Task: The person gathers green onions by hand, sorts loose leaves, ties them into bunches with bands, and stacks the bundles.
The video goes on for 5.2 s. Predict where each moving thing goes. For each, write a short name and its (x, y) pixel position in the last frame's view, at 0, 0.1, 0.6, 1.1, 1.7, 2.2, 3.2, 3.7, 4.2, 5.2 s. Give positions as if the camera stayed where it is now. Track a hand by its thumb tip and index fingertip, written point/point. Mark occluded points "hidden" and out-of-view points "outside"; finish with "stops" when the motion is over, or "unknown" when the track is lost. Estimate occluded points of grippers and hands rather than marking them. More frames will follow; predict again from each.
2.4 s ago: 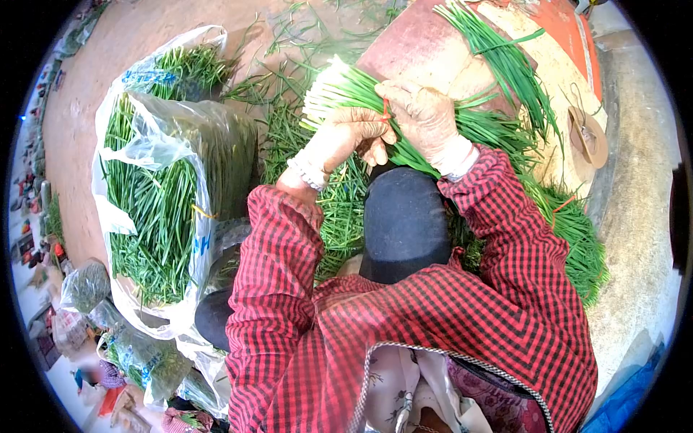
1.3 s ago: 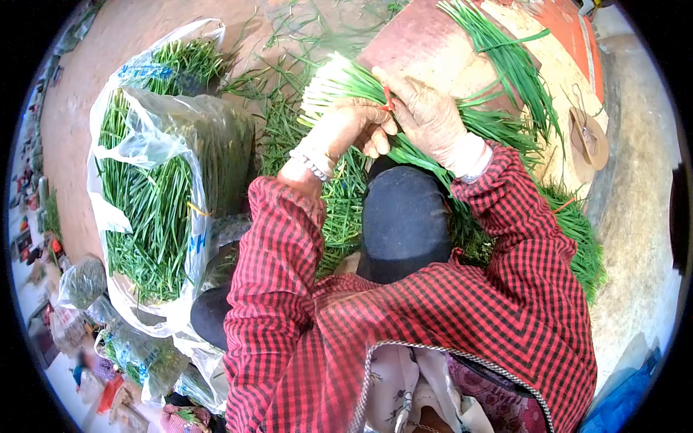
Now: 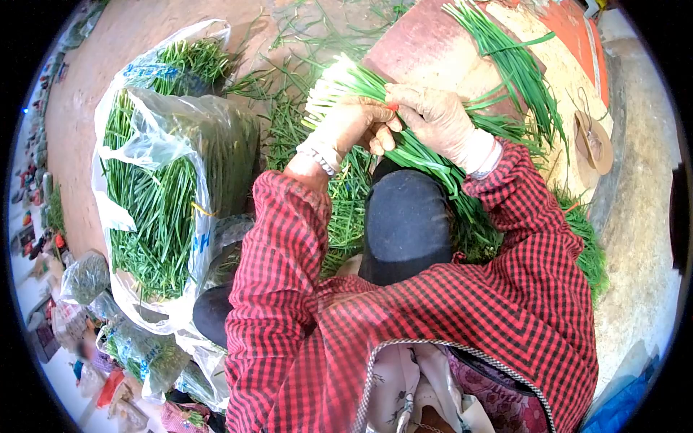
large green onion bundle with red tie: (412, 139) (411, 140) (413, 140) (409, 145) (448, 103) (477, 103) (444, 54) (427, 78) (407, 79) (376, 196)
left hand: (393, 112)/(398, 128) (393, 110)/(398, 126) (393, 107)/(399, 121) (369, 73)/(369, 54) (365, 107)/(359, 83) (414, 151)/(389, 71) (423, 158)/(412, 107) (378, 140)/(340, 106) (384, 149)/(336, 84) (280, 190)/(317, 183)
right hand: (403, 107)/(391, 96) (406, 106)/(391, 93) (400, 102)/(391, 99) (397, 101)/(395, 96) (429, 98)/(423, 100) (433, 48)/(428, 48) (403, 140)/(412, 112) (395, 153)/(387, 140) (389, 101)/(386, 114) (381, 215)/(360, 151)

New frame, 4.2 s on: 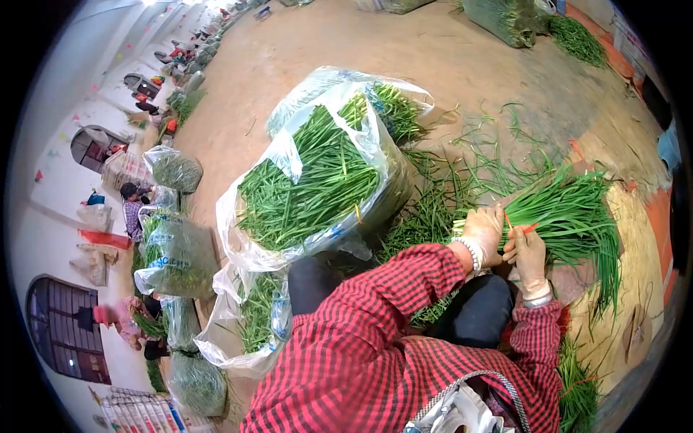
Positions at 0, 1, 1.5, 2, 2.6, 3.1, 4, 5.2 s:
large green onion bundle with red tie: (536, 216) (512, 248) (500, 368) hidden outside outside outside hidden
small bunch of green onions: (606, 260) (606, 260) (606, 260) (606, 260) (606, 260) (606, 260) (606, 260) (595, 216)
left hand: (498, 256)/(495, 200) (463, 229)/(472, 241) (454, 299)/(464, 303) (500, 429)/(537, 404) (487, 265)/(504, 268) (474, 256)/(492, 256) (526, 348)/(532, 344) (522, 236)/(525, 228)
right hand: (518, 227)/(512, 235) (489, 279)/(508, 234) (467, 344)/(497, 331) unknown

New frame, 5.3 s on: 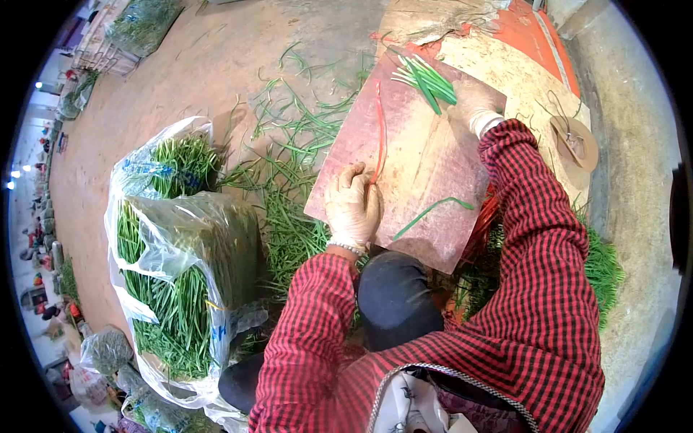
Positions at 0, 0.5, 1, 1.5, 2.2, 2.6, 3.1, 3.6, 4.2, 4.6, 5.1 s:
small bunch of green onions: (446, 92) (459, 150) (374, 257) (378, 178) (376, 188) (375, 194) stops
thick handful of untrimmed green onions: hidden hidden hidden hidden hidden (127, 252) (130, 238) (114, 294) (118, 325) (120, 332) outside
large clear plastic bag of green onions: (179, 292) (179, 292) (179, 292) (179, 292) (176, 296) (174, 281) (183, 271) (175, 286) (187, 291) stops
left hand: (373, 190)/(369, 179) (387, 180)/(380, 167) (309, 298)/(321, 286) (243, 338)/(236, 326) (205, 310)/(161, 294) (144, 249)/(107, 243) (144, 240)/(116, 227) (110, 288)/(96, 286) (113, 319)/(94, 310) (116, 336)/(106, 334) outside
right hand: (451, 108)/(459, 87) (450, 168)/(452, 147) (366, 272)/(359, 231) (375, 181)/(366, 152) (171, 244)/(170, 226) (117, 242)/(128, 221) (108, 220)/(113, 213) (82, 239)/(90, 239) (104, 338)/(92, 306) (130, 273)/(131, 265) (108, 390)/(88, 347)

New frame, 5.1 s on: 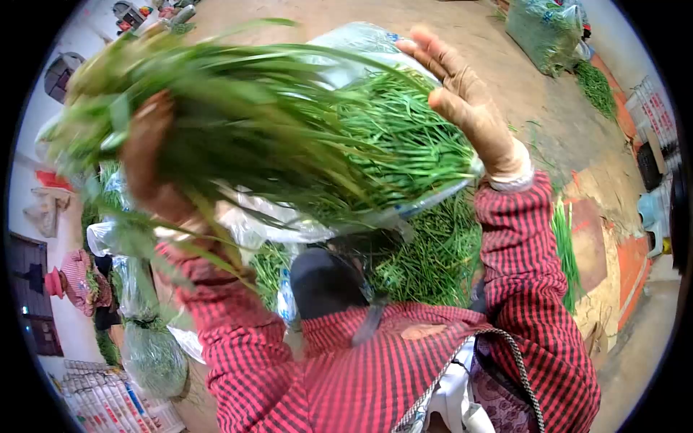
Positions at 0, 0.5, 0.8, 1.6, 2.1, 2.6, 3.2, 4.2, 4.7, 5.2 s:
thick handful of untrimmed green onions: (206, 124) (500, 250) (514, 304) (499, 265) (512, 257) (474, 284) (461, 268) (403, 303) (398, 290) (395, 291)
left hand: (157, 132)/(156, 95) (497, 222)/(505, 207) (491, 263)/(507, 262) (525, 264)/(531, 268) (485, 258)/(501, 280) (482, 282)/(482, 284) (430, 321)/(438, 289) (369, 381)/(379, 345) (378, 371)/(382, 341) (365, 372)/(371, 342)
right hand: (425, 86)/(412, 47) (493, 264)/(521, 189) (501, 298)/(518, 257) (486, 274)/(495, 272) (512, 268)/(515, 259) (497, 291)/(492, 288) (520, 224)/(517, 205) (530, 202)/(529, 201) (455, 270)/(458, 238) (483, 296)/(481, 242)

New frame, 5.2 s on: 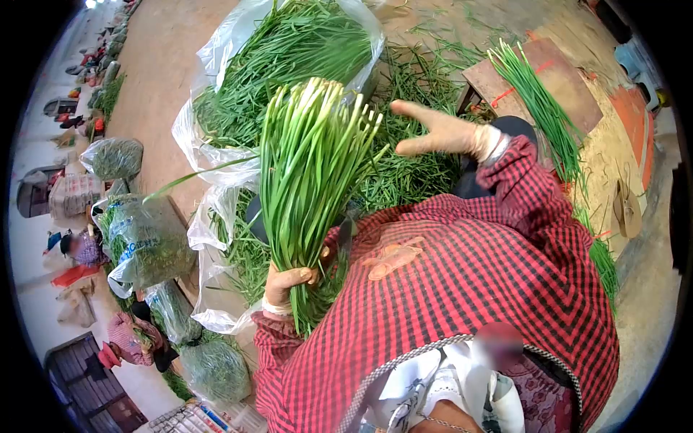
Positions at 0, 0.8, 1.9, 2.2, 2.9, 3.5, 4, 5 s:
thick handful of untrimmed green onions: (309, 182) (350, 212) (361, 220) (341, 216) (347, 215) (338, 225) (342, 238) (350, 239)
left hand: (306, 271)/(312, 242) (327, 285)/(325, 247) (330, 283)/(337, 246) (310, 279)/(306, 234) (309, 271)/(316, 229) (295, 280)/(308, 237) (293, 275)/(319, 244) (301, 273)/(329, 250)
right hand: (401, 152)/(394, 105) (379, 134)/(365, 119) (364, 121)/(358, 121) (434, 68)/(438, 66) (417, 168)/(416, 164) (381, 171)/(389, 166) (350, 199)/(359, 162) (336, 204)/(313, 169)

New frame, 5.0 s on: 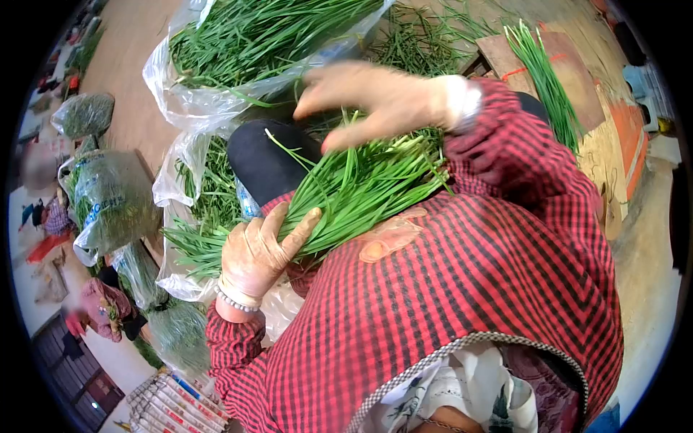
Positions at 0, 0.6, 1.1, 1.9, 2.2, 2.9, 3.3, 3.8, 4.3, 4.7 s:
thick handful of untrimmed green onions: (341, 197) (349, 204) (350, 198) (351, 194) (347, 195) (351, 200) (347, 195) (298, 154) (303, 144) (374, 76)
left hand: (280, 235)/(316, 209) (291, 251)/(310, 212) (285, 243)/(310, 212) (287, 251)/(308, 210) (285, 247)/(309, 216) (288, 241)/(315, 213) (294, 247)/(295, 203) (291, 234)/(287, 209) (298, 226)/(312, 199) (366, 158)/(339, 109)
right hand: (334, 153)/(307, 109) (399, 145)/(402, 139) (398, 97)/(384, 63) (424, 169)/(391, 129) (445, 90)/(441, 89) (398, 153)/(404, 141) (379, 120)/(381, 123) (449, 98)/(448, 69) (430, 52)/(418, 55) (401, 117)/(359, 99)

